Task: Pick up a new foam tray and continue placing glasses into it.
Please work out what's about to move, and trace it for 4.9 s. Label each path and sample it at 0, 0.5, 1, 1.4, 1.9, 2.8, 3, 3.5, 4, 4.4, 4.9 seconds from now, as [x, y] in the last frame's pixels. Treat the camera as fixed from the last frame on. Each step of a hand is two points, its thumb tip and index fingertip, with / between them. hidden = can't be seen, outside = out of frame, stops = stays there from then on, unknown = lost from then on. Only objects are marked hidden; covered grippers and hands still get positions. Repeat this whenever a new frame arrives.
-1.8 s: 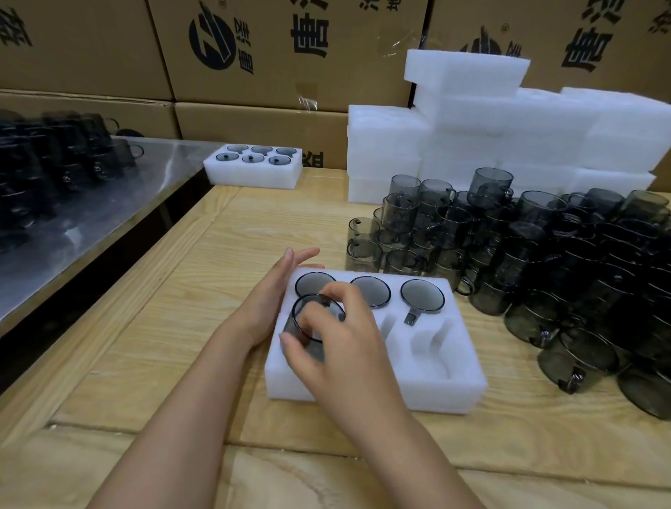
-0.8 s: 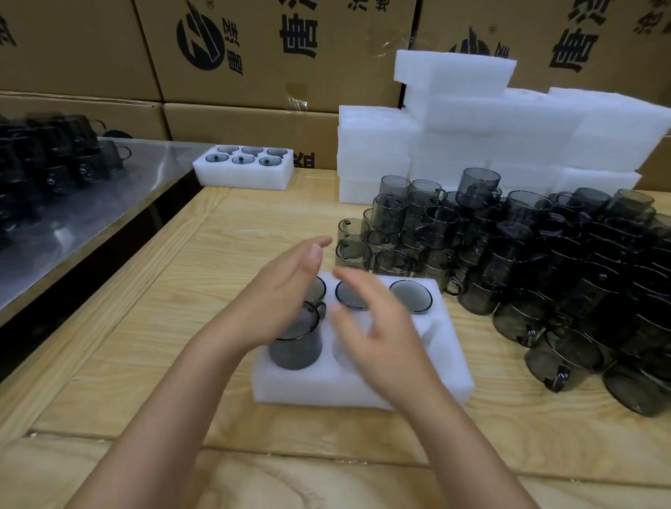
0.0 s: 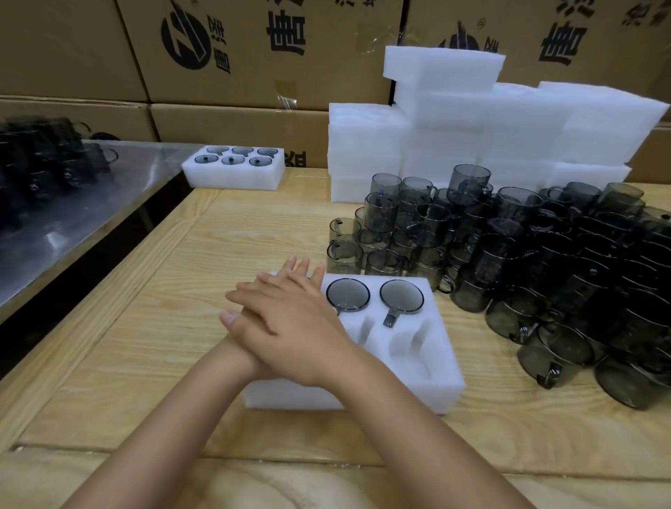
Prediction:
smoky glass mug: hidden [499, 260] [396, 274] [395, 303] [365, 339] [353, 356] [364, 357] stops
smoky glass mug: [555, 354] [555, 354] [555, 354] [555, 354] [555, 354] [555, 354] [555, 354] [547, 358] [494, 362] [460, 311] [429, 341]
right hand: [220, 314]/[222, 283] [479, 261]/[488, 246] [389, 285]/[384, 280] [374, 331]/[375, 282] [340, 362]/[353, 303] [353, 301]/[361, 268] [360, 301]/[374, 264] [561, 394]/[556, 367] [473, 364]/[492, 376] [457, 286]/[460, 264] [441, 319]/[437, 307]

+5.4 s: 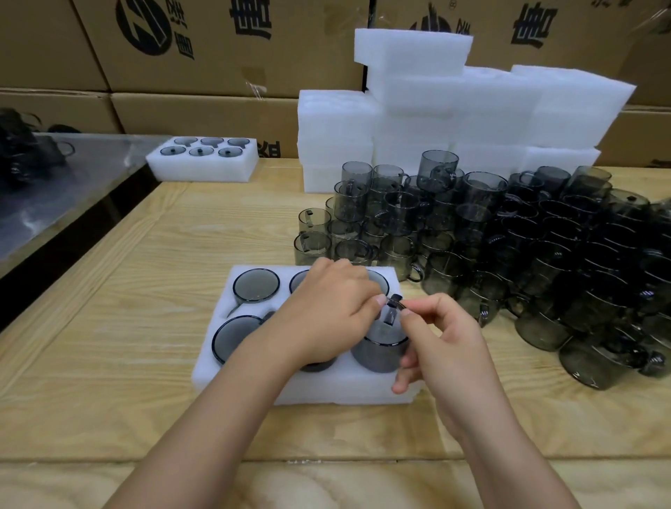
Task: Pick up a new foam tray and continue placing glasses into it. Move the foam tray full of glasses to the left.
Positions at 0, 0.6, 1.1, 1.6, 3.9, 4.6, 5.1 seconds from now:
white foam tray: [309, 337] [309, 337] [308, 336] [308, 338] [178, 180] stops
white foam tray: [339, 106] [339, 106] [339, 106] [339, 106] [337, 97] [333, 90] [175, 184]
smoky glass mug: [382, 338] [379, 354] [385, 344] [209, 177] stops
left hand: [384, 288]/[368, 311] [372, 273]/[367, 246] [372, 284]/[362, 254] [371, 278]/[350, 236] [316, 128]/[314, 109] [312, 133]/[308, 120] [297, 191]/[277, 194]
right hand: [399, 315]/[394, 311] [386, 277]/[386, 255] [386, 293]/[390, 262] [390, 300]/[398, 267] unknown

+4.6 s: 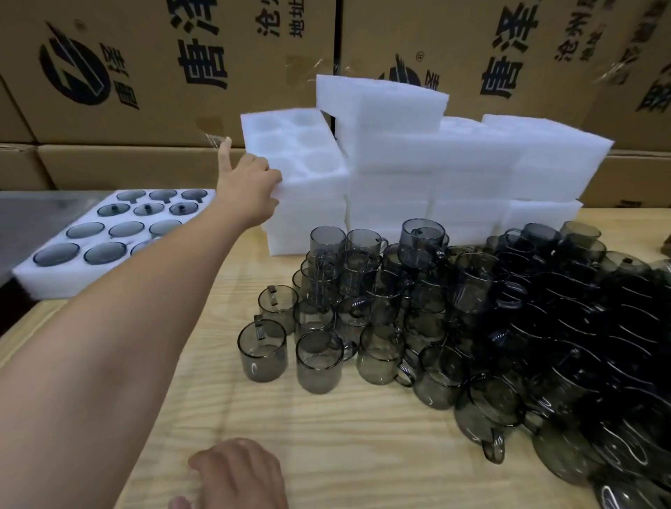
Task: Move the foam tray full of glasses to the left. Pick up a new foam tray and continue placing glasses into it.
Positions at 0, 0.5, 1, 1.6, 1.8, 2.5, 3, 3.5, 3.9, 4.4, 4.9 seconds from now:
white foam tray: [296, 152] [34, 348] outside outside outside [388, 508] outside [380, 497] [380, 503] [320, 472] [321, 481]
smoky glass mug: [491, 415] [491, 415] [491, 415] [490, 416] [490, 414] [269, 456] [273, 447] [273, 461] [265, 475] [232, 435] [232, 435]
smoky glass mug: hidden hidden hidden hidden hidden [383, 318] [383, 318] [383, 318] [383, 318] [380, 310] [362, 314]
left hand: [274, 195]/[270, 180] [243, 312]/[206, 335] outside [264, 421]/[247, 401] [264, 439]/[265, 402] [256, 392]/[274, 419] [259, 397]/[273, 417] [261, 396]/[274, 389] [263, 415]/[265, 387] [209, 431]/[219, 384] [218, 428]/[229, 388]

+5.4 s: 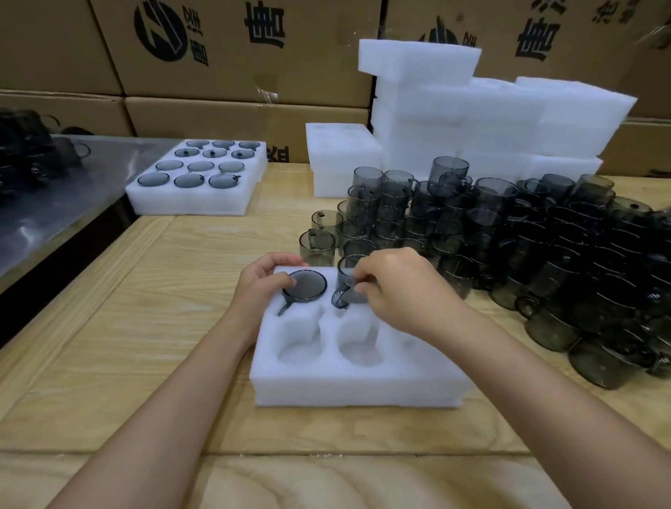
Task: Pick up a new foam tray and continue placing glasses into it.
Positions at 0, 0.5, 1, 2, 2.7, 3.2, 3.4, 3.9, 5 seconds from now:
smoky glass mug: hidden hidden [439, 212] [412, 285] stops
smoky glass mug: [449, 176] [449, 176] [449, 176] [449, 176] [449, 176] [447, 175] [443, 175] [324, 232] [300, 329]
left hand: [295, 285]/[303, 264] [294, 286]/[306, 264] [295, 287]/[304, 265] [295, 287]/[305, 265] [295, 287]/[307, 266] [297, 284]/[306, 264] [295, 287]/[305, 265] [291, 250]/[300, 242] [263, 244]/[298, 255]
right hand: [357, 278]/[353, 279] [313, 298]/[303, 258] [431, 200]/[433, 190] [393, 260]/[405, 258] [362, 275]/[377, 246] [453, 168]/[464, 141] [450, 173]/[458, 167] [352, 230]/[345, 227] [277, 347]/[272, 306]

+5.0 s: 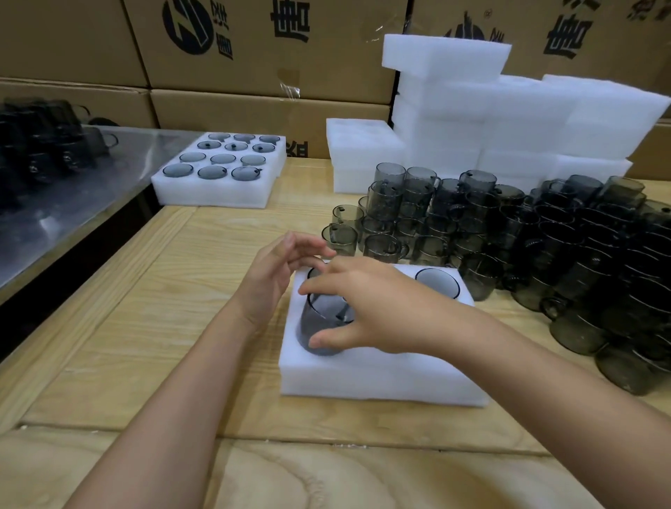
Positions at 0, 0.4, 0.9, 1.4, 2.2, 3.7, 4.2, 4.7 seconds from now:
smoky glass mug: [383, 250] [383, 250] [383, 250] [384, 250] [385, 250] [411, 327] [413, 330] [432, 345]
left hand: [291, 235]/[324, 248] [315, 236]/[335, 249] [373, 278]/[368, 243] [289, 238]/[293, 228] [308, 271]/[307, 256] [308, 270]/[308, 256] [308, 270]/[309, 256] [313, 236]/[320, 228]
right hand: [305, 337]/[299, 297] [298, 349]/[295, 307] [321, 311]/[317, 245] [346, 258]/[343, 239] [369, 251]/[381, 253] [396, 332]/[404, 305] [383, 341]/[401, 307] [366, 287]/[387, 297]

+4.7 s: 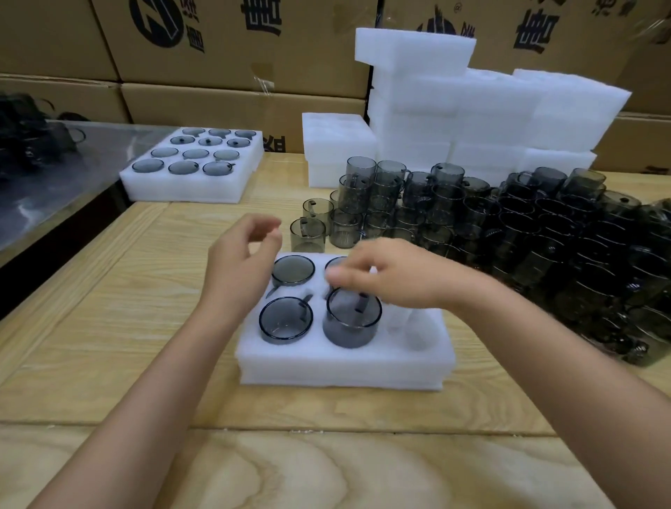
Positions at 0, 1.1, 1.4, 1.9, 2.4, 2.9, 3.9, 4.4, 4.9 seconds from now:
smoky glass mug: hidden hidden hidden [519, 229] [504, 212] [416, 267] [409, 308] [419, 322] hidden
left hand: [275, 228]/[282, 220] [417, 264]/[389, 225] [426, 300]/[409, 261] [416, 294]/[394, 249] [413, 296]/[392, 251] [429, 303]/[396, 220] [396, 290]/[421, 284] [429, 248]/[433, 236] [469, 310]/[435, 252]
right hand: [320, 276]/[347, 286] [386, 239]/[374, 226] [520, 201]/[515, 189] [505, 233]/[518, 232] [498, 198]/[511, 206] [402, 237]/[423, 254] [381, 309]/[404, 290] [421, 258]/[417, 250] [381, 304]/[380, 260]

